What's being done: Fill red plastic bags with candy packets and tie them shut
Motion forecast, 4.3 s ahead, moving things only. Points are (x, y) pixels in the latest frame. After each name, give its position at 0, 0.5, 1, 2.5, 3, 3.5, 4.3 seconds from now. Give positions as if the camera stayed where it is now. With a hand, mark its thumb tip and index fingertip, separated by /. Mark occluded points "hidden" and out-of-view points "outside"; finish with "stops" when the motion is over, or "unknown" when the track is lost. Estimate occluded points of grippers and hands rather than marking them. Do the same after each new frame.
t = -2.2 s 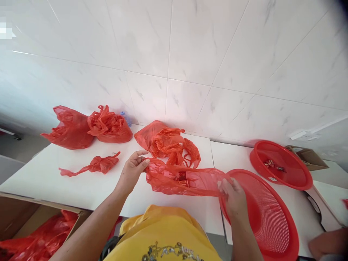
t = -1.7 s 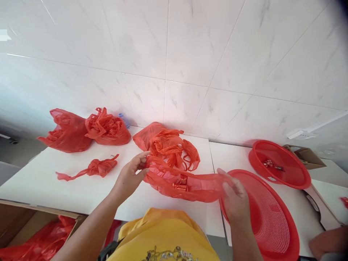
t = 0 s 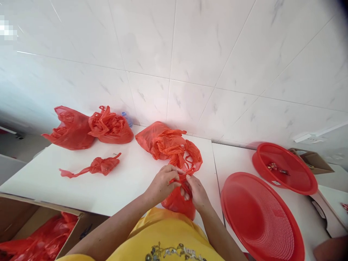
red plastic bag with candy: (178, 199) (178, 196) (178, 195) (166, 192) (139, 178) (111, 164) (99, 170)
red plastic bag: (191, 156) (191, 156) (191, 156) (191, 156) (191, 156) (191, 156) (189, 193)
left hand: (178, 182)/(177, 186) (178, 175)/(174, 179) (174, 188)/(170, 189) (169, 207)/(171, 190) unknown
right hand: (188, 174)/(179, 182) (182, 183)/(181, 172) (188, 177)/(187, 175) unknown

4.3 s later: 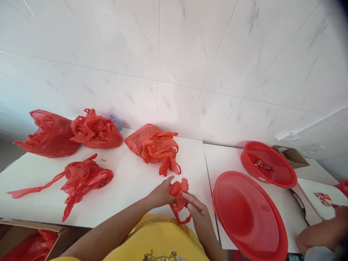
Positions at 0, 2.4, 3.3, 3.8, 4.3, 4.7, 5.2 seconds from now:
red plastic bag: (180, 197) (168, 193) (163, 198) (162, 197) (166, 194) (165, 192) (162, 190)
left hand: (178, 199)/(174, 177) (166, 201)/(169, 204) (153, 191)/(159, 186) (149, 184)/(146, 188) (150, 176)/(147, 180) (150, 176)/(147, 175) (147, 179)/(140, 177)

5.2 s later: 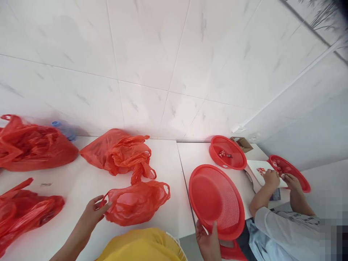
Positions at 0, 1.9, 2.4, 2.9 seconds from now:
red plastic bag: (135, 203) hidden (147, 201) (148, 202)
red plastic colander: (216, 202) (200, 154) stops
red plastic colander: (228, 153) (228, 153) (234, 154) (238, 152)
right hand: (210, 219)/(204, 221) (218, 167)/(220, 167) (235, 161)/(233, 159) (244, 164)/(245, 163)

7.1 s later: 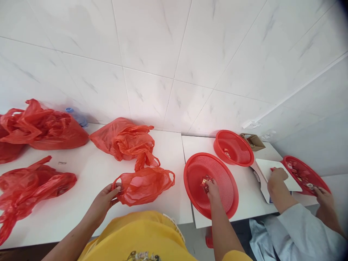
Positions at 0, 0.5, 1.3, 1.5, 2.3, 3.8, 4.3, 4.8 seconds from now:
red plastic bag: (144, 186) (146, 188) (142, 187) (143, 186) (135, 185) (133, 191) stops
handful of red candy packets: (206, 184) (173, 187) (138, 187) (138, 187) (123, 186) hidden hidden hidden
left hand: (124, 186)/(123, 186) (126, 188)/(125, 187) (120, 188)/(120, 187) (119, 187)/(119, 186) (103, 176)/(104, 177) (107, 183)/(111, 175) (105, 186)/(109, 179) (107, 183)/(110, 177)
right hand: (205, 181)/(206, 177) (175, 188)/(175, 177) (158, 185)/(159, 182) (166, 186)/(173, 175) (168, 177)/(170, 181) unknown

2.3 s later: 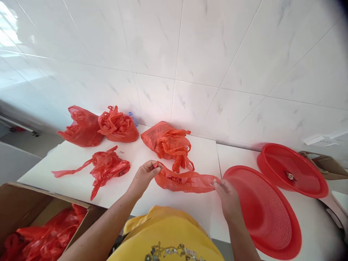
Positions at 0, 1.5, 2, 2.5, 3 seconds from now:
red plastic bag: (184, 181) (181, 187) (179, 188) (180, 188) (183, 188)
handful of red candy packets: (176, 179) hidden hidden hidden (179, 188)
left hand: (161, 167)/(160, 168) (161, 174)/(162, 168) (160, 175)/(161, 171) (161, 174)/(162, 169) (159, 171)/(158, 163)

